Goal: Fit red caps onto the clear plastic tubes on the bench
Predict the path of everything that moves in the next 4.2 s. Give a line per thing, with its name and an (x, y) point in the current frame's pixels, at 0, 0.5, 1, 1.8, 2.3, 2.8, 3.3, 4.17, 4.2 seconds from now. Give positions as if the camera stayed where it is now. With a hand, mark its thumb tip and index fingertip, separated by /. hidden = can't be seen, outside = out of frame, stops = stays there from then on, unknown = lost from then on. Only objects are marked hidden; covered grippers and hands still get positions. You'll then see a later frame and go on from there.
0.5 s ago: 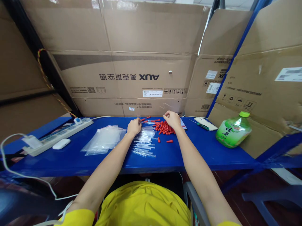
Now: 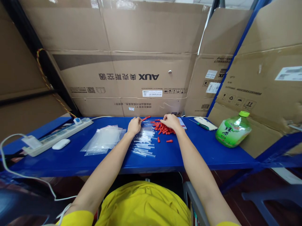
red rubber cap: (141, 121) (141, 112) (148, 116) (149, 116) (151, 117) (150, 117) (150, 117) (154, 120) (154, 120)
clear plastic tube: hidden (150, 115) (152, 115) hidden hidden hidden (160, 113) hidden hidden
left hand: (141, 121)/(142, 122) (148, 113)/(142, 107) (148, 116)/(150, 119) (151, 121)/(153, 122) (154, 118)/(151, 126) (151, 121)/(155, 121) (153, 118)/(154, 122) (155, 117)/(153, 123) (155, 117)/(153, 123)
right hand: (161, 121)/(164, 122) (152, 115)/(152, 120) (156, 111)/(158, 120) (150, 116)/(154, 125) (152, 115)/(156, 123) (151, 115)/(154, 124) (150, 114)/(154, 123) (155, 111)/(160, 119) (155, 111)/(160, 118)

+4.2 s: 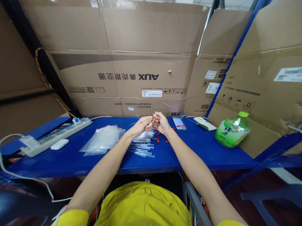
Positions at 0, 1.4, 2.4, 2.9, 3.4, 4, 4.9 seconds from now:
red rubber cap: (153, 120) (151, 118) (135, 114) (138, 117) (147, 115) hidden hidden
left hand: (154, 117)/(152, 124) (149, 118)/(150, 122) (136, 115)/(136, 114) (140, 116)/(139, 118) (149, 116)/(149, 117) (153, 126)/(158, 125) (152, 123)/(157, 122)
right hand: (154, 111)/(159, 119) (154, 113)/(153, 119) (147, 128)/(146, 125) (148, 127)/(146, 125) (159, 116)/(159, 113) (167, 117)/(166, 117) (162, 118)/(164, 120)

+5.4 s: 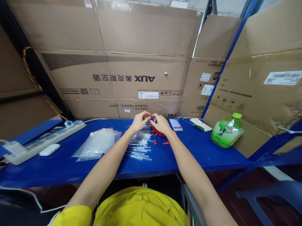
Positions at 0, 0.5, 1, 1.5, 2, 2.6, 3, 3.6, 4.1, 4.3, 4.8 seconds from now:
red rubber cap: (147, 115) (151, 116) (153, 117) (154, 118) (155, 119) (156, 118) (155, 117) (139, 112) hidden hidden hidden
clear plastic tube: hidden (157, 113) (158, 113) (160, 113) (162, 112) (163, 112) (164, 111) (165, 108) (161, 113) (160, 115) (159, 115)
left hand: (151, 118)/(151, 116) (151, 117)/(153, 118) (152, 119)/(157, 118) (152, 120)/(158, 118) (155, 120)/(155, 122) (157, 119)/(156, 124) (155, 118)/(153, 123) (140, 112)/(141, 117) (152, 120)/(152, 122) (151, 120)/(151, 124) (150, 121)/(155, 121)
right hand: (151, 121)/(151, 117) (155, 112)/(155, 114) (152, 114)/(152, 122) (153, 114)/(152, 122) (157, 111)/(156, 120) (157, 109)/(161, 118) (160, 107)/(160, 117) (165, 106)/(162, 116) (152, 114)/(152, 122) (153, 113)/(155, 123) (151, 116)/(150, 125)

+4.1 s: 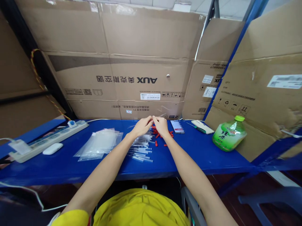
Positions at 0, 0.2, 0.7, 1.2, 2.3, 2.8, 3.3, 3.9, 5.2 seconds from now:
clear plastic tube: (163, 114) (161, 116) (161, 116) (160, 117) (150, 120) (150, 120) hidden hidden hidden
left hand: (153, 121)/(154, 123) (152, 121)/(152, 125) (152, 122)/(157, 122) (153, 122)/(152, 124) (146, 112)/(148, 113) (149, 119)/(148, 120) (150, 122)/(149, 125) (149, 120)/(149, 123) (150, 118)/(147, 123)
right hand: (153, 116)/(153, 123) (155, 114)/(157, 125) (152, 117)/(152, 126) (153, 116)/(152, 124) (148, 121)/(151, 121) (153, 119)/(152, 121) (151, 123)/(150, 123) (150, 122)/(149, 118) (151, 121)/(148, 119)

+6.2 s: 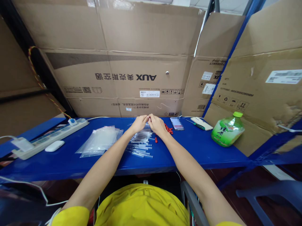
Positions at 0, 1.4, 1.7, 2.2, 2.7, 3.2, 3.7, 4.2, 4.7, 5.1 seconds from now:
left hand: (149, 117)/(147, 122) (150, 116)/(148, 122) (150, 116)/(147, 123) (151, 114)/(148, 120) (149, 115)/(146, 121) (151, 115)/(147, 121) (148, 114)/(143, 122) (145, 113)/(143, 122) (146, 126)/(144, 126) (149, 123)/(148, 123)
right hand: (150, 119)/(149, 119) (150, 118)/(149, 119) (150, 119)/(150, 119) (152, 118)/(149, 113) (149, 119)/(148, 117) (150, 119)/(149, 118) (148, 115)/(150, 120) (154, 114)/(155, 117) (159, 116)/(160, 118) (161, 115)/(161, 122)

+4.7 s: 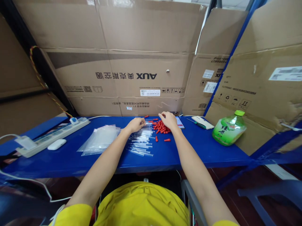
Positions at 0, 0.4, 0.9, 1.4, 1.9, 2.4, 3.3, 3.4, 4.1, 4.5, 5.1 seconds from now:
left hand: (146, 124)/(144, 125) (150, 122)/(149, 122) (149, 123)/(150, 123) (146, 125)/(148, 123) (147, 118)/(147, 120) (150, 117)/(150, 120) (150, 118)/(150, 122) stops
right hand: (160, 114)/(160, 117) (162, 114)/(162, 121) (164, 110)/(162, 116) (159, 112)/(159, 118) (155, 116)/(155, 112) (151, 118)/(151, 115) (151, 118)/(151, 119) (150, 118)/(151, 119) (150, 118)/(149, 116) (150, 119)/(150, 118) (151, 118)/(151, 119)

